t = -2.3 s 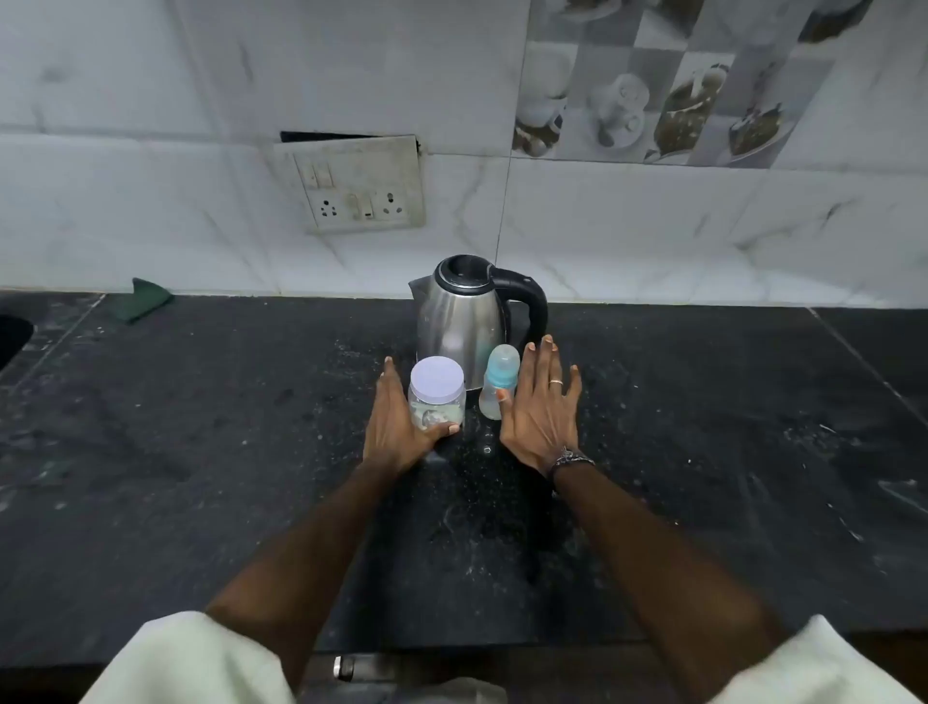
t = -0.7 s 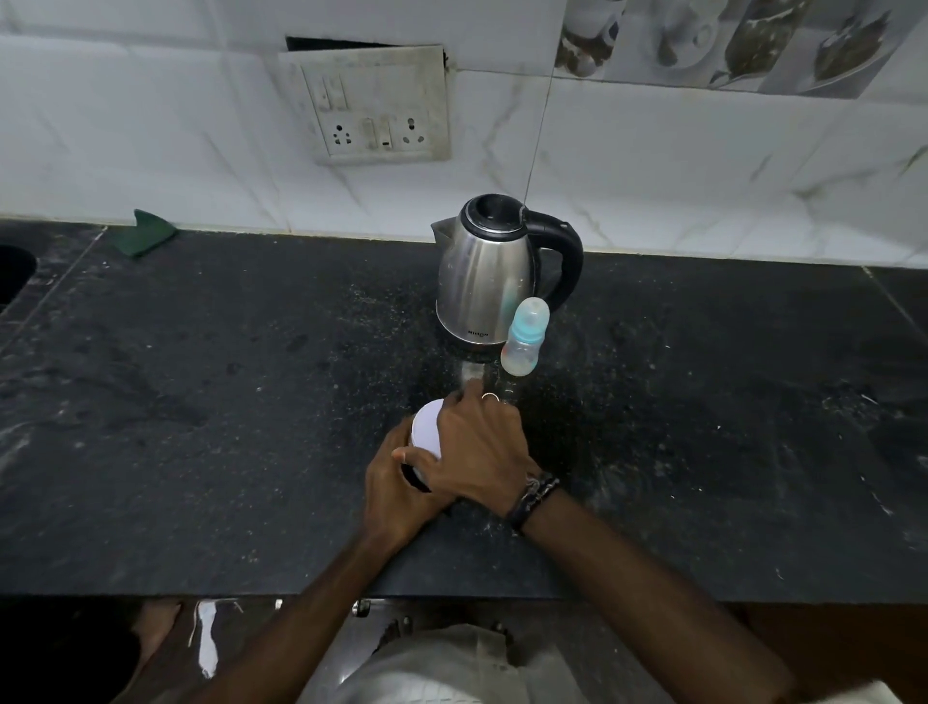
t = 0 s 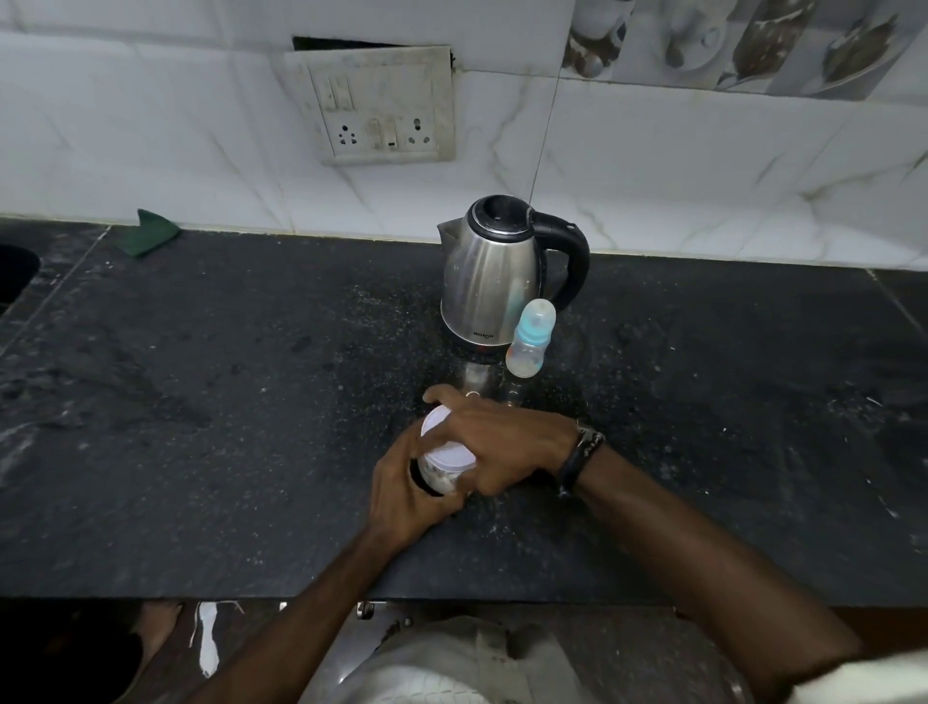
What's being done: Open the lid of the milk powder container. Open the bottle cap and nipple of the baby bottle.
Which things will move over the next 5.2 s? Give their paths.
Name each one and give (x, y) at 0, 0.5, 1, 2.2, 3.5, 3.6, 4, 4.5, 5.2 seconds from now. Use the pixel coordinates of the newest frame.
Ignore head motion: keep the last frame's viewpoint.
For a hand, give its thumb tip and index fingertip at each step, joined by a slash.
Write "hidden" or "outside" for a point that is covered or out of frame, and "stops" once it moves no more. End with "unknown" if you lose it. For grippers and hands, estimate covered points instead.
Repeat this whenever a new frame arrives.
clear milk powder jar: (441, 473) (437, 471) (453, 452) stops
lavender jar lid: (448, 438) (440, 441) (511, 440) (505, 512) stops
clear baby bottle: (526, 356) (526, 356) (526, 356) (526, 356) (553, 459) (554, 467) (554, 483) stops
clear bottle cap: (538, 315) (538, 315) (538, 315) (538, 315) (572, 423) (573, 432) (574, 447) (574, 446) (635, 435)
teal nipple ring: (534, 334) (534, 334) (534, 334) (534, 334) (563, 439) (563, 447) (563, 461) stops
left hand: (464, 493)/(438, 427) (469, 491)/(435, 428) (474, 491)/(436, 418) (476, 492)/(429, 419) (478, 494)/(412, 413) (481, 492)/(399, 410) (557, 510)/(503, 416) (584, 488)/(539, 418) (581, 491)/(553, 438)
right hand: (451, 486)/(410, 453) (437, 458)/(429, 411) (507, 475)/(507, 433) (531, 375)/(547, 364) (547, 452)/(566, 408) (547, 458)/(567, 416) (545, 475)/(567, 429) (553, 438)/(583, 440) (612, 457)/(619, 386)

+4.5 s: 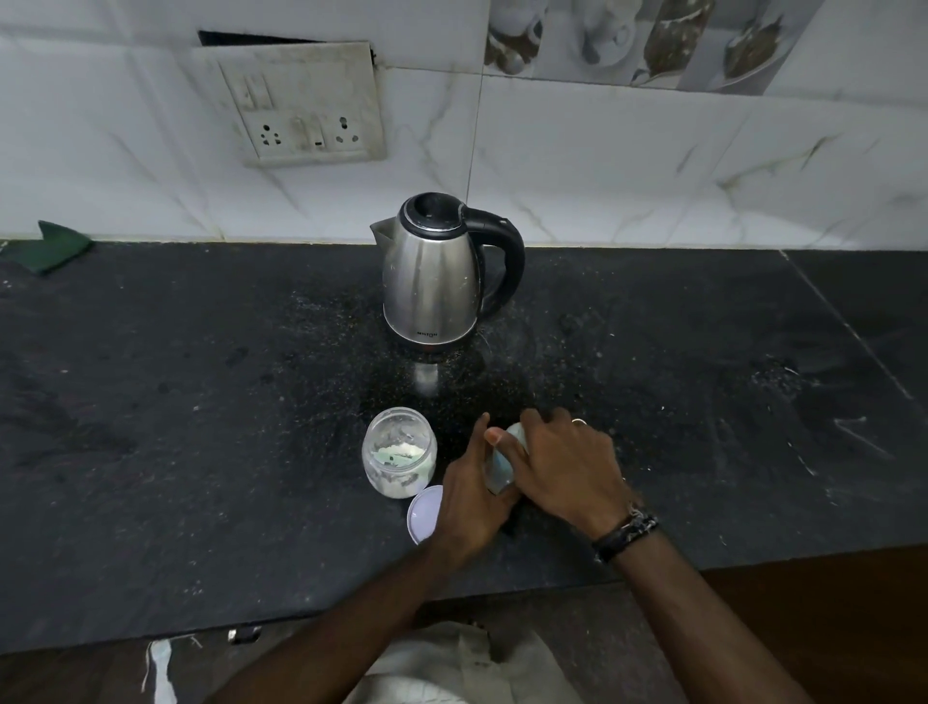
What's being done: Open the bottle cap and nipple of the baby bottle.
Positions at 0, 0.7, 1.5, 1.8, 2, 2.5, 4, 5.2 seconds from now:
clear bottle cap: (515, 437) (570, 421) (593, 453) stops
teal nipple ring: (512, 452) (517, 452) (518, 452) (516, 452) (515, 446) (515, 444) (575, 501) (557, 497)
left hand: (531, 477)/(486, 412) (530, 480)/(500, 431) (533, 478)/(503, 428) (529, 477)/(502, 431) (518, 468)/(507, 433) (527, 482)/(501, 430) (531, 480)/(498, 427) (546, 491)/(490, 413)
right hand: (495, 431)/(527, 431) (552, 445)/(555, 375) (578, 483)/(606, 411) (529, 430)/(556, 412) (488, 449)/(531, 442) (496, 447)/(531, 443) (561, 519)/(571, 466) (538, 510)/(543, 457)

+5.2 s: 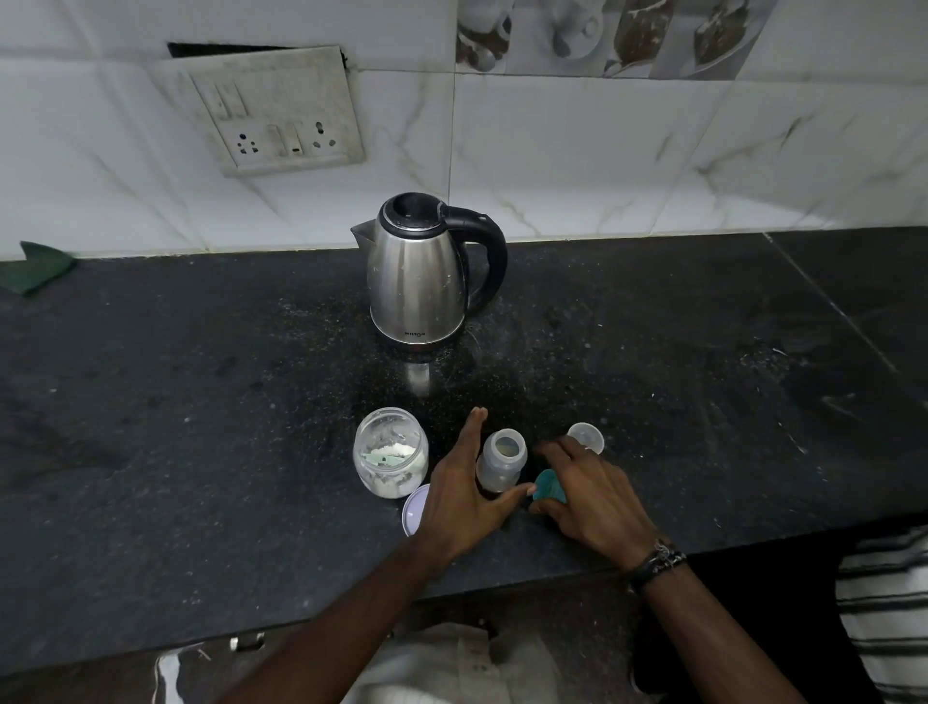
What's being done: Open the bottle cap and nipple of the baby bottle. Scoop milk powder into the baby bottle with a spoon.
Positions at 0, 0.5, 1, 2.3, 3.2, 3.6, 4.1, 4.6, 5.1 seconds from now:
pale green measuring scoop: hidden hidden hidden hidden hidden hidden (388, 451) (395, 429) (438, 406)
left hand: (536, 483)/(478, 408) (528, 483)/(475, 405) (501, 483)/(433, 403) (427, 485)/(344, 412) (431, 489)/(358, 410) (433, 491)/(365, 410) (430, 487)/(355, 415) (423, 480)/(343, 410) (452, 467)/(344, 394)
right hand: (530, 502)/(533, 449) (524, 498)/(536, 447) (530, 427)/(537, 415) (367, 427)/(376, 429) (442, 453)/(432, 466) (426, 453)/(422, 454) (397, 444)/(387, 439) (423, 408)/(423, 403) (471, 390)/(471, 383)

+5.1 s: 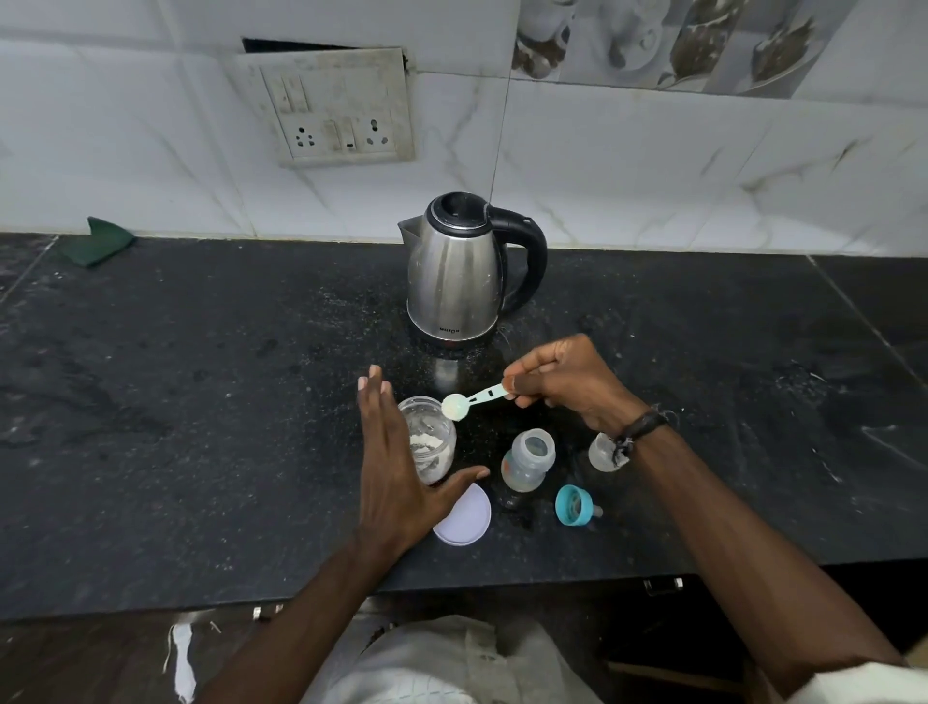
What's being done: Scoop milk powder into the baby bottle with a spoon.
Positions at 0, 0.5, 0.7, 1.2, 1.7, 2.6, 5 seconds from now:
pale green measuring scoop: (474, 399) (560, 418) (563, 430) (540, 442) (536, 444) (532, 440) hidden
left hand: (484, 460)/(387, 380) (554, 465)/(496, 385) (560, 474)/(514, 389) (552, 466)/(500, 392) (552, 468)/(499, 395) (549, 467)/(500, 399) (526, 486)/(513, 459)
right hand: (508, 386)/(508, 380) (598, 411)/(601, 406) (601, 424)/(602, 417) (549, 434)/(544, 434) (550, 441)/(542, 439) (544, 446)/(539, 440) (430, 411)/(414, 412)

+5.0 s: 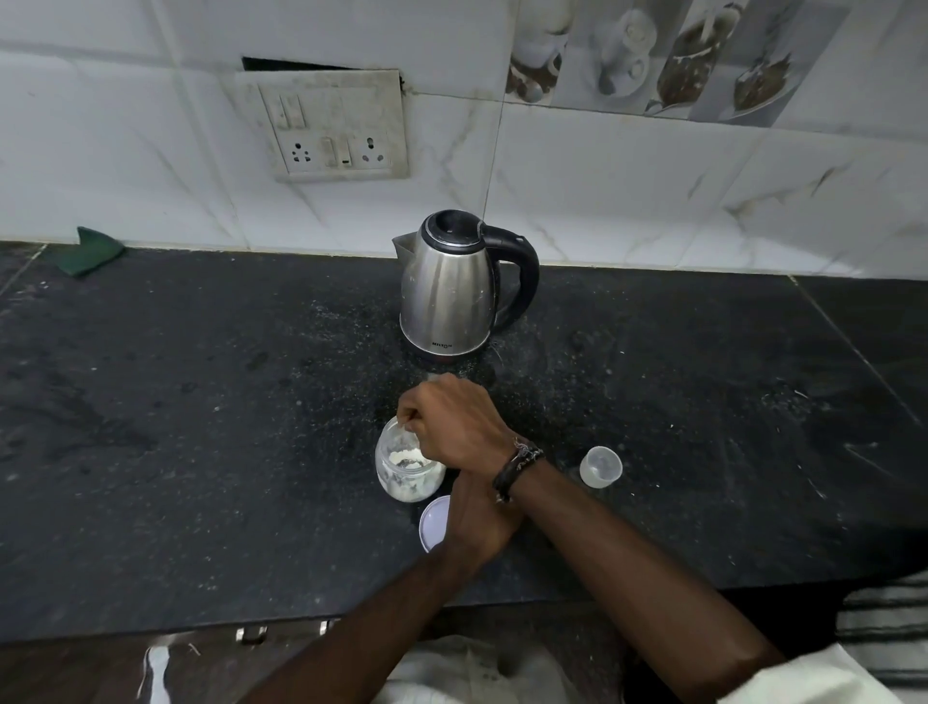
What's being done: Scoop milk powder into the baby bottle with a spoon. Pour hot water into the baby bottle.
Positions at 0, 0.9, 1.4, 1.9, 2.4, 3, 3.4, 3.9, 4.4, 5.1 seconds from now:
steel electric kettle: (448, 286) (448, 286) (453, 288) (482, 332) (546, 366) (587, 380) (597, 389) (604, 388) stops
left hand: (518, 503)/(505, 476) (543, 491)/(499, 423) (542, 489)/(503, 426) (544, 490)/(503, 429) (542, 488)/(500, 428) (543, 488)/(509, 437) stops
right hand: (422, 427)/(406, 427) (512, 226)/(520, 237) (514, 231)/(514, 263) (549, 262)/(542, 283) (603, 277)/(604, 303) (618, 290)/(635, 309) (608, 301)/(636, 311) (602, 309)/(628, 321) stops

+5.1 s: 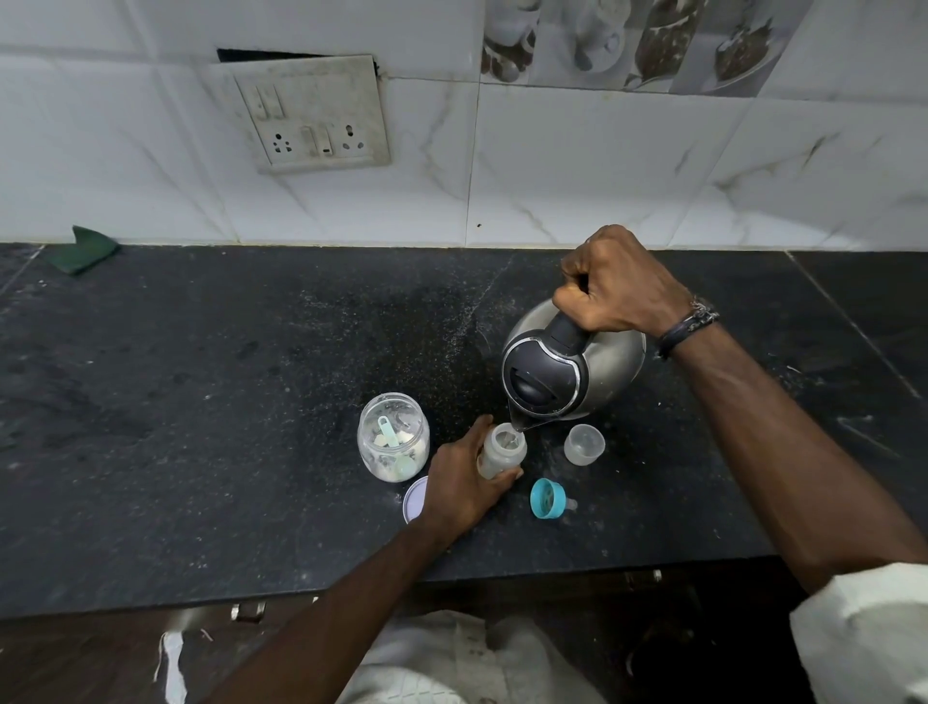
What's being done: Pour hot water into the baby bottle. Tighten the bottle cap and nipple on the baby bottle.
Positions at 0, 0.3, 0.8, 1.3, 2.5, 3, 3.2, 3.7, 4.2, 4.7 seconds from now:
steel electric kettle: (571, 361) (571, 361) (572, 361) (571, 360) (462, 273) (443, 271) stops
right hand: (567, 288)/(596, 296) (566, 291)/(596, 294) (572, 289)/(604, 293) (585, 273)/(618, 283) (531, 196)/(544, 219) (511, 206)/(512, 226) (514, 212)/(515, 231) (537, 219)/(536, 238) (549, 327)/(539, 322) (548, 492)/(541, 461)

